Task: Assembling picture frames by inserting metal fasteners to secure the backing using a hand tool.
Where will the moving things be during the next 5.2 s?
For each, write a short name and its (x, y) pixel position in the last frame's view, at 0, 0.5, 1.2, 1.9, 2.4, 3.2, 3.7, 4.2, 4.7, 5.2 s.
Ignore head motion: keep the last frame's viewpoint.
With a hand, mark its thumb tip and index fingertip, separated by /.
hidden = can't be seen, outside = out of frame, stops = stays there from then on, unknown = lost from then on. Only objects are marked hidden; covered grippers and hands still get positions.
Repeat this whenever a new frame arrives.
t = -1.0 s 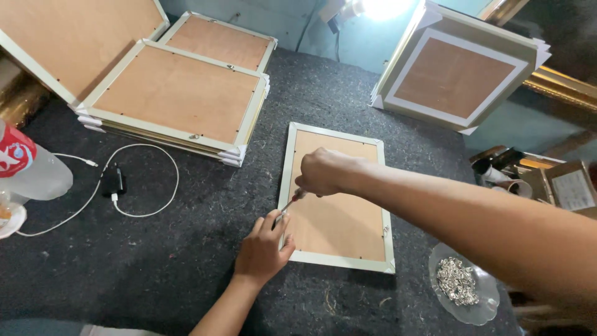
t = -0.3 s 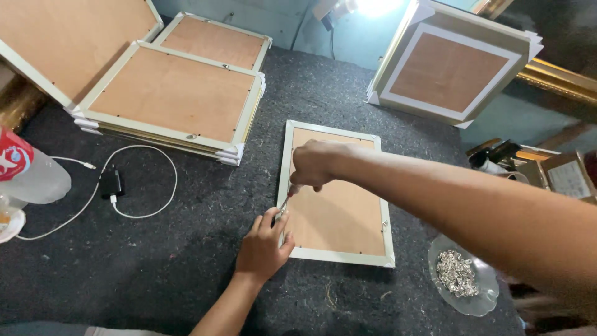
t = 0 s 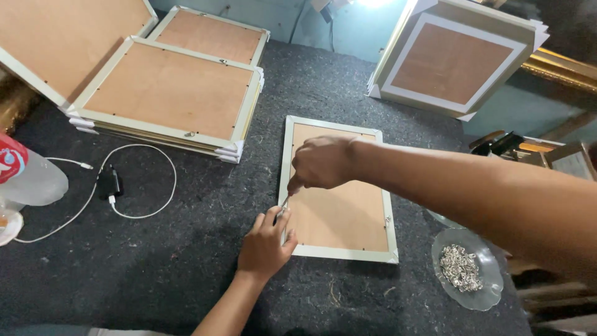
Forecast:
gold picture frame with wooden backing: (338, 190) (335, 187) (338, 190) (340, 188) (337, 188) (409, 163) (399, 172) (310, 142) (312, 200) (305, 166)
screwdriver with red and clear handle: (291, 192) (308, 195) (402, 237) (398, 231) (398, 231) hidden hidden hidden hidden hidden
left hand: (290, 232)/(289, 211) (288, 232)/(286, 212) (287, 229)/(285, 207) (297, 235)/(271, 213) (266, 204)/(268, 210) (429, 184)/(412, 172) (336, 182)/(350, 190) (244, 128)/(259, 136) (320, 121)/(313, 136) (158, 149)/(156, 135)
right hand: (302, 181)/(288, 193) (343, 194)/(329, 180) (399, 266)/(406, 250) (390, 254)/(397, 234) (385, 261)/(390, 239) (403, 236)/(417, 217) (453, 219)/(422, 235) (442, 194)/(431, 188) (414, 186)/(392, 190) (394, 177)/(380, 188)

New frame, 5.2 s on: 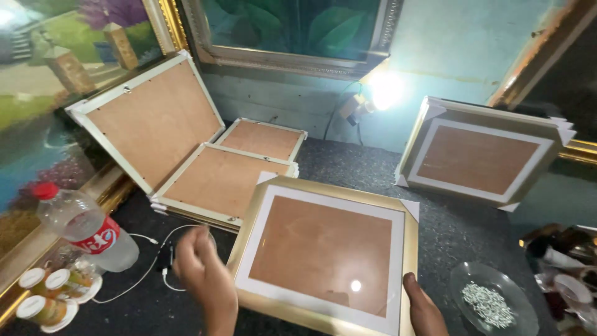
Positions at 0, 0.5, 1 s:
gold picture frame with wooden backing: (324, 254) (243, 186) (225, 176)
left hand: (200, 239)/(201, 228) (236, 283)/(222, 280) (242, 284)/(222, 280)
right hand: (409, 273)/(400, 283) (300, 193)/(290, 197) (271, 181)/(266, 187)

